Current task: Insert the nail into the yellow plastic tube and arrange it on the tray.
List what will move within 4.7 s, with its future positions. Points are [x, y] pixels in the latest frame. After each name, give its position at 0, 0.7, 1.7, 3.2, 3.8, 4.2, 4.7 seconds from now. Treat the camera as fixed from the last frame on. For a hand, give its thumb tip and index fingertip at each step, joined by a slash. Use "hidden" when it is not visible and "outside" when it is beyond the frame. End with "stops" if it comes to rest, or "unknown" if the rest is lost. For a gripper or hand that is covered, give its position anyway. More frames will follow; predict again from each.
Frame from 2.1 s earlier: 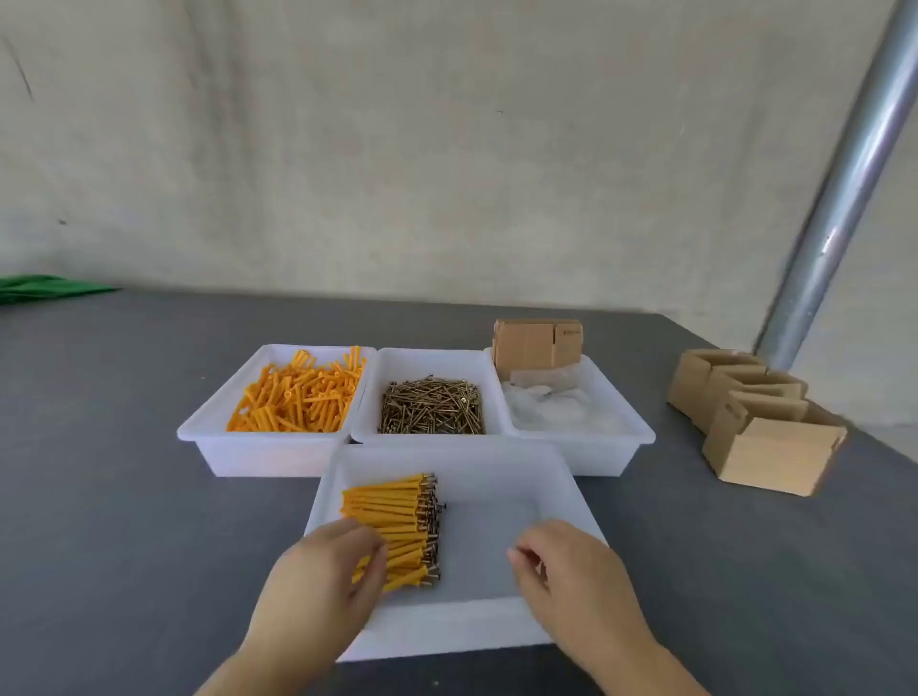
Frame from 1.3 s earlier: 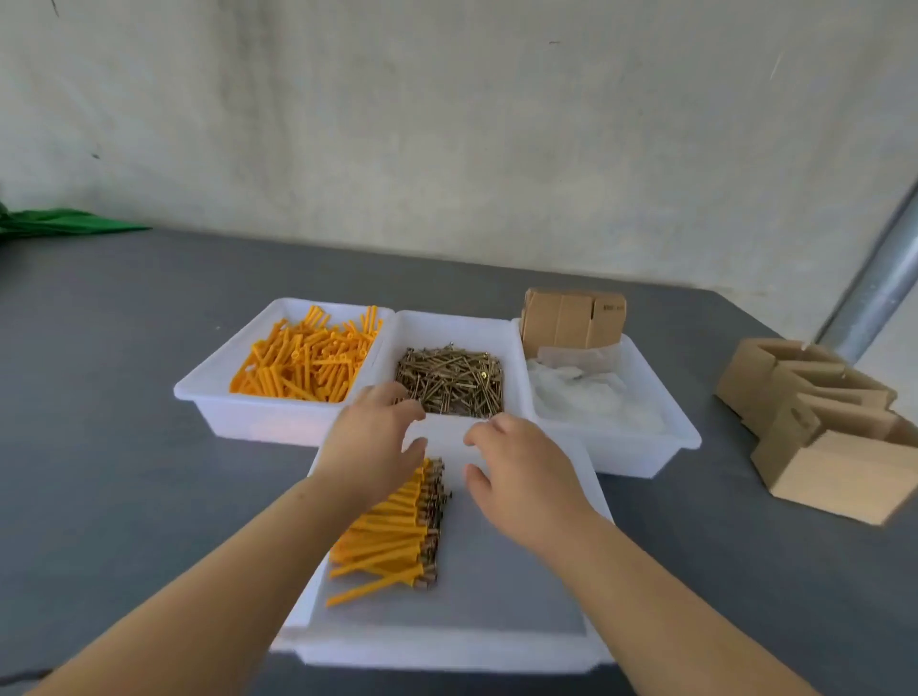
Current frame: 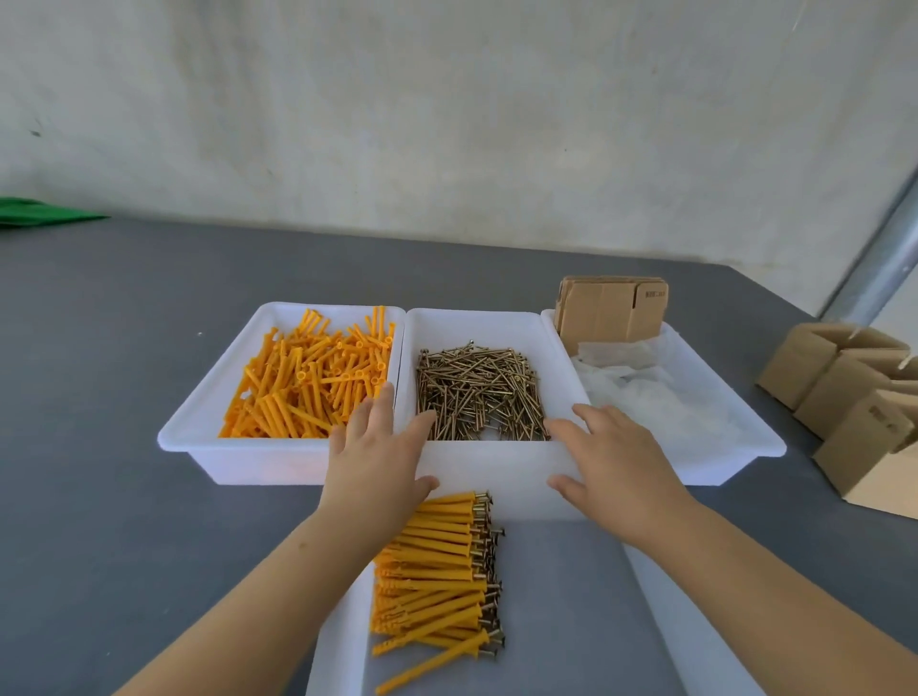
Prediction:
white bin of yellow tubes: [294, 390] [295, 392] [364, 386] [377, 390] stops
white bin of nails: [485, 379] [485, 379] [555, 379] stops
yellow plastic tube: hidden hidden hidden hidden [447, 345] [513, 434] [524, 447]
metal nail: hidden hidden hidden hidden [537, 367] [555, 399] [570, 405]
left hand: [439, 469]/[433, 402] [461, 421]/[424, 394] [478, 414]/[499, 410] [428, 414]/[434, 405] [447, 346]/[452, 336] [509, 423]/[521, 429] [523, 445]/[539, 442]
right hand: [545, 469]/[544, 418] [560, 436]/[558, 405] [490, 476]/[520, 457] [528, 438]/[522, 436] [554, 368]/[533, 360] [586, 370]/[569, 354] [599, 375]/[581, 357]

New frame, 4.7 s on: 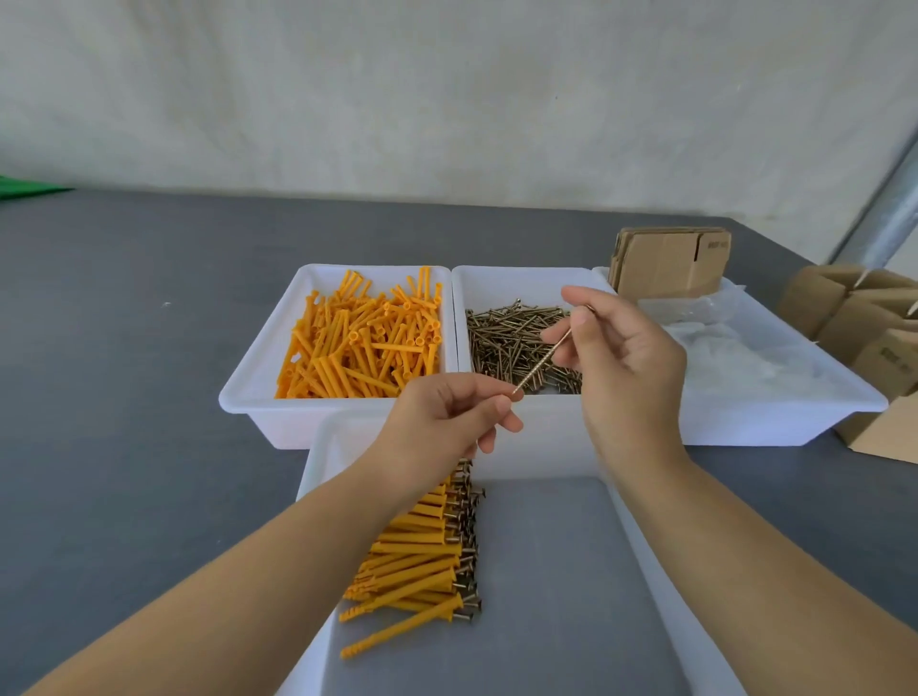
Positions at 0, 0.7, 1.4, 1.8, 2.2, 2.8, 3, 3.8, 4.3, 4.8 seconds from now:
yellow plastic tube: [502, 402] [552, 459] [575, 481] [557, 475] stops
metal nail: [551, 353] [514, 438] [510, 468] [508, 483] stops
yellow plastic tube: hidden hidden hidden hidden hidden hidden [402, 338] [471, 355] [489, 380] [578, 457]
metal nail: hidden hidden hidden hidden hidden hidden [516, 368] [501, 350] [498, 376] [519, 416]
left hand: [499, 398]/[517, 394] [525, 454]/[536, 451] [532, 476]/[538, 481] [467, 381]/[494, 368] [398, 376]/[398, 403] [416, 356]/[425, 362] [401, 345]/[406, 320] [476, 359]/[473, 354] [492, 386]/[490, 371] [530, 425]/[533, 423]
right hand: [581, 315]/[561, 296] [602, 308]/[556, 319] [569, 334]/[537, 351] [573, 336]/[546, 347] [524, 388]/[504, 377] [511, 389]/[513, 387] [529, 376]/[520, 371] [516, 353]/[503, 337] [522, 367]/[499, 364] [593, 301]/[570, 284]

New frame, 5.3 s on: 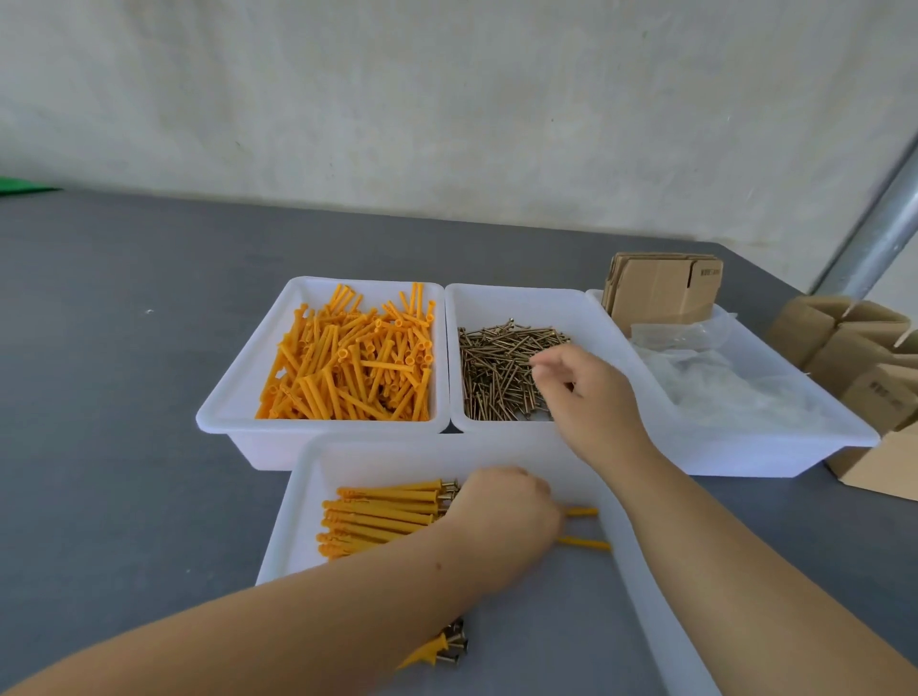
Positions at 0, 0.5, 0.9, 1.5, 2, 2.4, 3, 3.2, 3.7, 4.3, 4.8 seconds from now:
yellow plastic tube: [577, 542] [556, 528] stops
metal nail: [507, 485] [503, 520] stops
yellow plastic tube: hidden hidden hidden [434, 332] [456, 344] [478, 366] [520, 399] [535, 410] [577, 563] [555, 528] [555, 528]
metal nail: hidden hidden hidden hidden [504, 397] [521, 362] [505, 374] hidden hidden hidden [499, 530]
left hand: [519, 509]/[526, 517] [413, 380]/[404, 397] [416, 386]/[408, 411] [436, 344]/[450, 301] [458, 344]/[467, 346] [483, 367]/[489, 373] [507, 400]/[508, 406] [532, 409]/[534, 409] [533, 531]/[533, 531] [551, 468]/[535, 466] [412, 388]/[395, 421]
right hand: [538, 367]/[525, 362] [526, 408]/[500, 390] [502, 419]/[505, 429] [504, 421]/[489, 414] [502, 397]/[493, 391] [516, 371]/[512, 306] [517, 375]/[484, 332] [561, 336]/[536, 295] [583, 336]/[554, 328] [556, 358]/[535, 351] [524, 408]/[502, 404]

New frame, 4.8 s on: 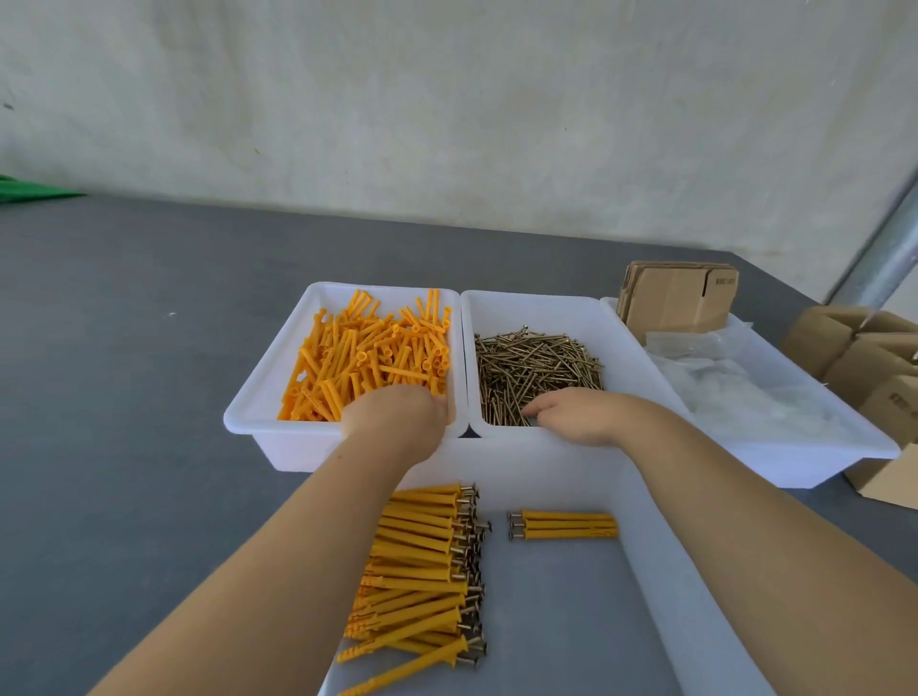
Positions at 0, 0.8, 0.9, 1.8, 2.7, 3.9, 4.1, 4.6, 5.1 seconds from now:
yellow plastic tube: hidden [438, 337] [452, 365] [513, 412] [579, 542] [571, 539] stops
metal nail: hidden hidden hidden [542, 368] hidden [504, 542] stops
yellow plastic tube: hidden hidden hidden hidden hidden hidden hidden [437, 346] [460, 357]
left hand: [431, 392]/[414, 424] [444, 345]/[442, 361] [465, 351]/[462, 364] [545, 402]/[528, 445] [549, 516]/[554, 515] [398, 400]/[405, 415] [390, 392]/[409, 368] [451, 345]/[446, 330] [475, 344]/[473, 342]
right hand: [541, 414]/[518, 410] [529, 423]/[539, 440] [529, 423]/[538, 432] [574, 329]/[553, 318] [592, 343]/[571, 330] [536, 433]/[520, 435] [537, 430]/[526, 436] [532, 431]/[543, 444] [541, 352]/[550, 343]

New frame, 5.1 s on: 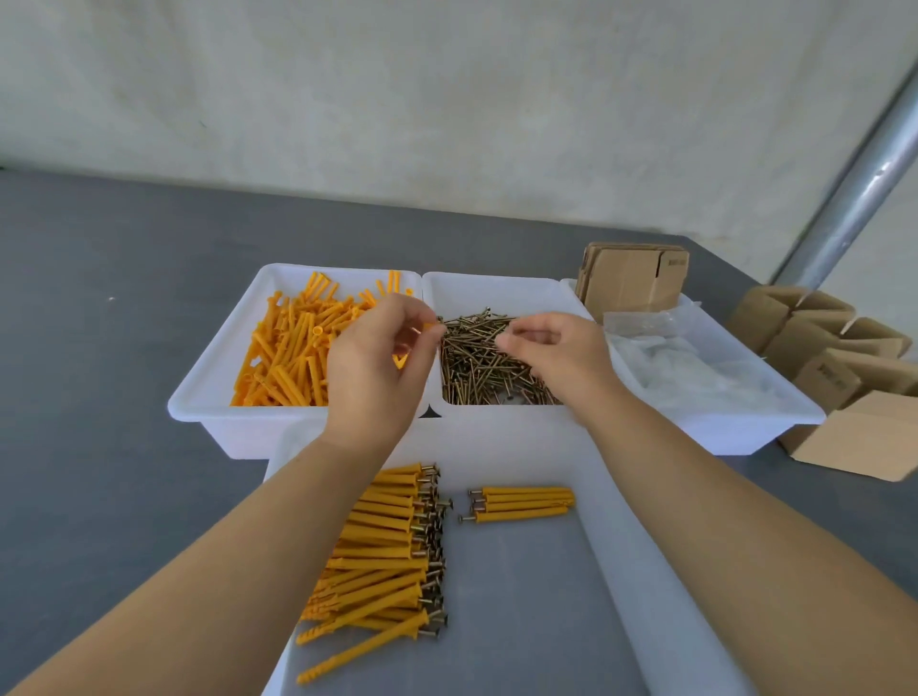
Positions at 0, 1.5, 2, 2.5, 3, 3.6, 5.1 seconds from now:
yellow plastic tube: [416, 337] [479, 461] [470, 440] [508, 486] [546, 531] stops
metal nail: [502, 336] [511, 362] [479, 383] hidden hidden [483, 532] [483, 532]
left hand: [432, 324]/[429, 322] [495, 397]/[489, 369] [485, 375]/[485, 347] [508, 511]/[509, 503] [530, 477]/[521, 478] [387, 384]/[383, 387] [501, 421]/[504, 406]
right hand: [499, 332]/[508, 323] [535, 321]/[529, 320] [539, 312]/[506, 326] [529, 331]/[508, 345] [512, 368]/[506, 380] [506, 404]/[499, 408] [544, 337]/[543, 308]

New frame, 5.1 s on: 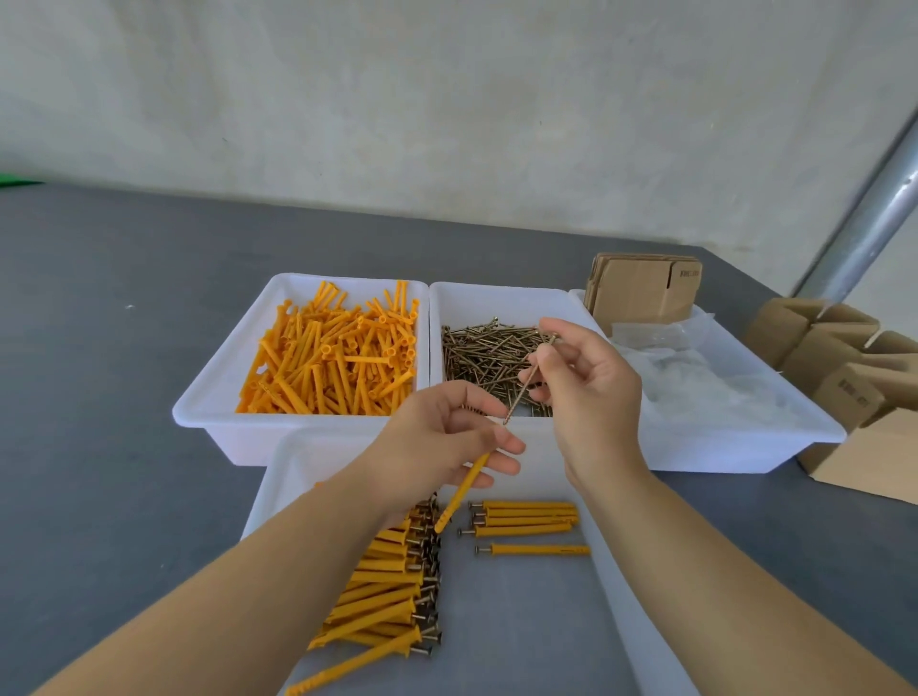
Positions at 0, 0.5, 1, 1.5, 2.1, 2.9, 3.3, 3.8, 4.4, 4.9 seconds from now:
yellow plastic tube: [462, 491] [462, 480] [551, 569] [552, 549] [540, 550] stops
metal nail: [528, 382] [499, 410] [503, 530] [493, 541] [483, 554] stops
yellow plastic tube: hidden hidden hidden hidden hidden hidden hidden [417, 360] [469, 390] [448, 380]
metal nail: hidden hidden hidden hidden hidden [504, 387] [517, 371] [521, 348] [507, 333] [480, 370]
left hand: [500, 433]/[503, 417] [495, 424]/[508, 397] [512, 537]/[516, 533] [518, 532]/[516, 516] [401, 384]/[377, 429] [407, 382]/[377, 433] [416, 398]/[393, 429] [408, 327]/[428, 349] [470, 389]/[471, 400] [454, 376]/[470, 377]
right hand: [546, 348]/[544, 318] [529, 341]/[498, 348] [553, 347]/[531, 346] [551, 350]/[529, 348] [504, 420]/[500, 412] [505, 388]/[500, 382] [519, 367]/[511, 353] [523, 365]/[532, 328] [524, 354]/[509, 337] [512, 368]/[489, 361]

